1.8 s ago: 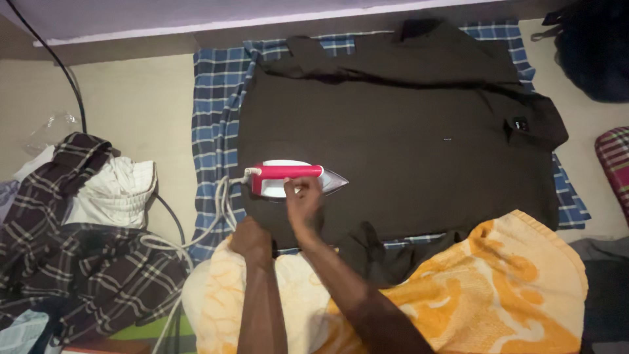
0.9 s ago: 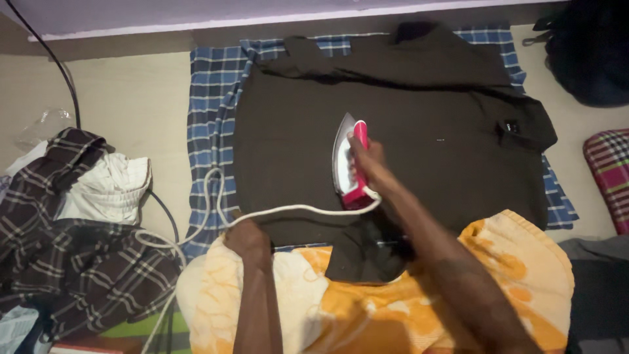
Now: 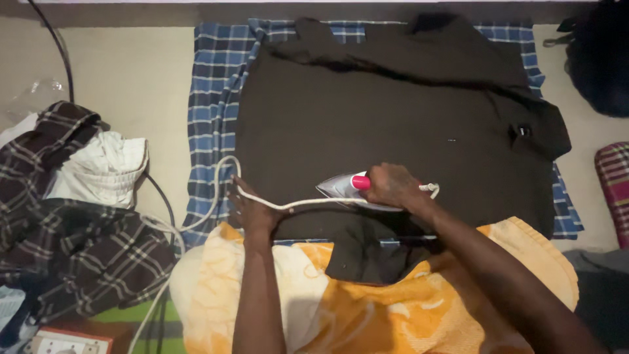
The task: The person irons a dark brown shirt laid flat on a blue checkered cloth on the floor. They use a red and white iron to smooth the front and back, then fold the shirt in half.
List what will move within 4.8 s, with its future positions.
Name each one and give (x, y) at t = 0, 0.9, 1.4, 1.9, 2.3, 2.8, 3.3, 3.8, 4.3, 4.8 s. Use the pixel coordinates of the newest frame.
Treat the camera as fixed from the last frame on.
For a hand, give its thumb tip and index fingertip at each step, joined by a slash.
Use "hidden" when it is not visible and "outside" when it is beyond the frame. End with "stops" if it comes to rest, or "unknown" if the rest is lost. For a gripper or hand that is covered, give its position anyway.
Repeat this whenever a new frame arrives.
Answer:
red and white iron: (370, 191) (333, 199) (307, 201) (320, 206) (331, 209) (315, 211) (340, 205) (348, 198) (343, 170) (342, 156)
left hand: (295, 212)/(233, 178) (263, 218)/(241, 177) (248, 191)/(232, 177) (252, 191)/(239, 189) (248, 191)/(245, 186) (248, 191)/(243, 189) (279, 185)/(259, 165) (282, 180)/(263, 161) stops
right hand: (365, 194)/(376, 187) (328, 203)/(337, 201) (297, 208)/(305, 207) (310, 212)/(320, 210) (322, 217)/(330, 217) (306, 221)/(312, 221) (327, 211)/(336, 206) (341, 205)/(349, 200) (341, 165)/(348, 167) (339, 153)/(347, 150)

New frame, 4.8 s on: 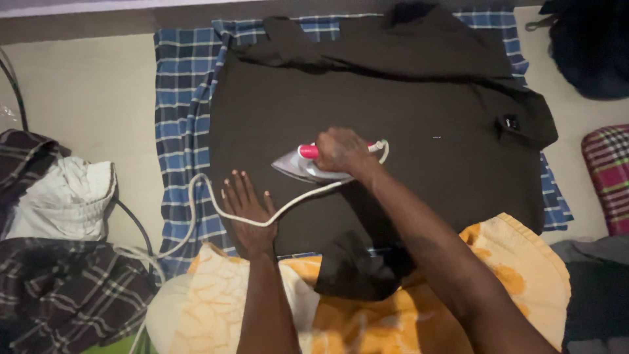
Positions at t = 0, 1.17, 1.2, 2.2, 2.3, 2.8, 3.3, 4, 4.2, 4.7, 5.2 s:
red and white iron: (322, 162) (346, 178) (345, 175) (358, 199) (361, 206) (360, 184) (356, 152) (365, 187) (372, 205) (375, 197) (382, 158)
right hand: (319, 159)/(327, 155) (344, 178)/(353, 175) (343, 174)/(353, 171) (358, 207)/(364, 201) (360, 213)/(366, 205) (359, 186)/(364, 181) (357, 151)/(366, 148) (364, 191)/(372, 185) (372, 213)/(378, 206) (376, 202)/(381, 194) (384, 157)/(395, 157)

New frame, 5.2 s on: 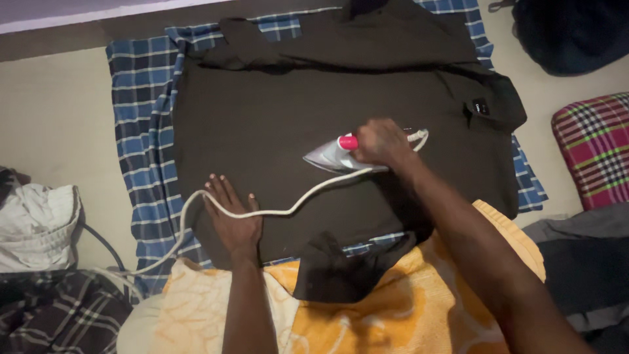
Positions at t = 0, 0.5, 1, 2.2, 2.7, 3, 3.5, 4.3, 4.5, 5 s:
red and white iron: (356, 152) (360, 150) (380, 190) (378, 144) (380, 151) (390, 178) (399, 178) (405, 162) (411, 169) (402, 169)
right hand: (358, 151)/(368, 151) (361, 148)/(375, 149) (381, 196)/(386, 189) (380, 137)/(392, 140) (376, 149)/(388, 145) (388, 180)/(395, 175) (400, 183)/(407, 174) (403, 160)/(414, 158) (410, 170)/(417, 166) (401, 170)/(412, 164)

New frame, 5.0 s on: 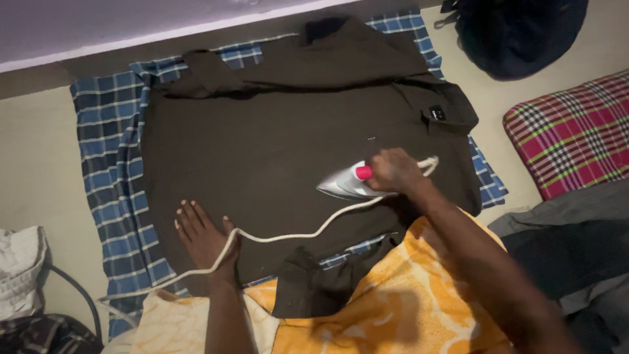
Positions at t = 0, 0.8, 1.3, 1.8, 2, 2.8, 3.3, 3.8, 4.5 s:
red and white iron: (370, 178) (288, 176) (316, 163) (366, 144) (396, 137) (334, 160) (323, 173) (367, 165) (408, 157)
right hand: (369, 179)/(378, 173) (288, 175)/(297, 177) (316, 160)/(327, 159) (365, 141)/(378, 138) (392, 138)/(408, 134) (332, 160)/(343, 154) (322, 168)/(331, 166) (366, 164)/(380, 162) (407, 157)/(420, 154)

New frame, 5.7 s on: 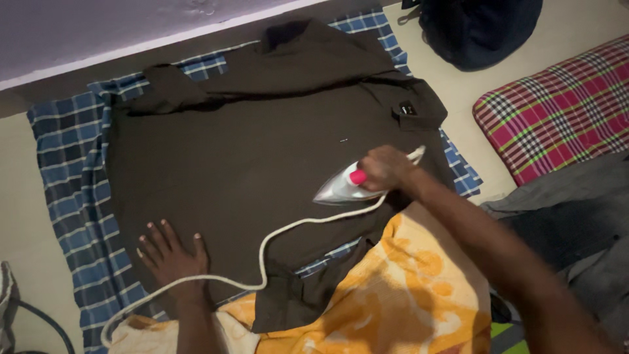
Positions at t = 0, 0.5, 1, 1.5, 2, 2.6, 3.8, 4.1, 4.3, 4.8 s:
red and white iron: (363, 182) (390, 167) (362, 187) (309, 214) (341, 202) (390, 179) (320, 206) (287, 216) (274, 220) (306, 207)
left hand: (196, 235)/(161, 222) (196, 235)/(161, 222) (195, 234)/(162, 220) (198, 232)/(164, 219) (199, 233)/(165, 220) (200, 234)/(165, 220) (221, 235)/(190, 214) (222, 238)/(206, 212) (218, 245)/(202, 214) (215, 244)/(200, 214)
right hand: (362, 182)/(372, 176) (391, 169)/(400, 165) (364, 191)/(369, 185) (302, 226)/(317, 219) (343, 204)/(351, 202) (391, 178)/(400, 175) (315, 210)/(326, 202) (283, 222)/(289, 215) (270, 224)/(275, 216) (306, 205)/(318, 203)

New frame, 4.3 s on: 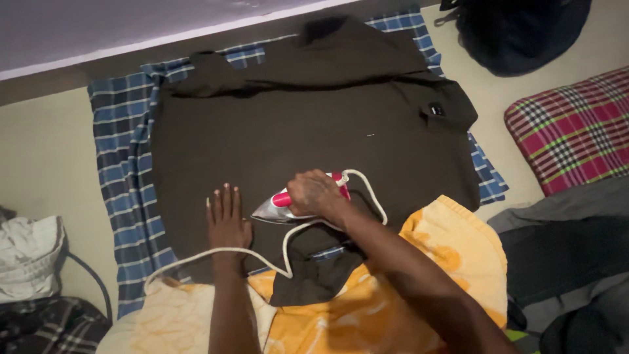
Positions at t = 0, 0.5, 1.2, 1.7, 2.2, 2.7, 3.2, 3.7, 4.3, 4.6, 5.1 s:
red and white iron: (301, 200) (332, 191) (305, 187) (278, 196) (336, 172) (345, 165) (287, 172) (251, 178) (292, 173) (301, 172) (265, 176)
left hand: (246, 220)/(234, 188) (243, 218)/(232, 188) (240, 218)/(222, 188) (234, 217)/(215, 193) (235, 212)/(212, 192) (233, 212)/(205, 192) (233, 212)/(197, 194) (233, 213)/(198, 195) (234, 213)/(200, 194) (233, 211)/(199, 193) (210, 212)/(178, 204)
right hand: (297, 203)/(302, 197) (333, 189)/(344, 189) (300, 188)/(310, 183) (267, 198)/(274, 193) (333, 169)/(347, 170) (343, 162)/(353, 158) (281, 172)/(289, 168) (234, 178)/(239, 171) (291, 172)/(299, 174) (299, 170)/(305, 166) (260, 176)/(266, 172)

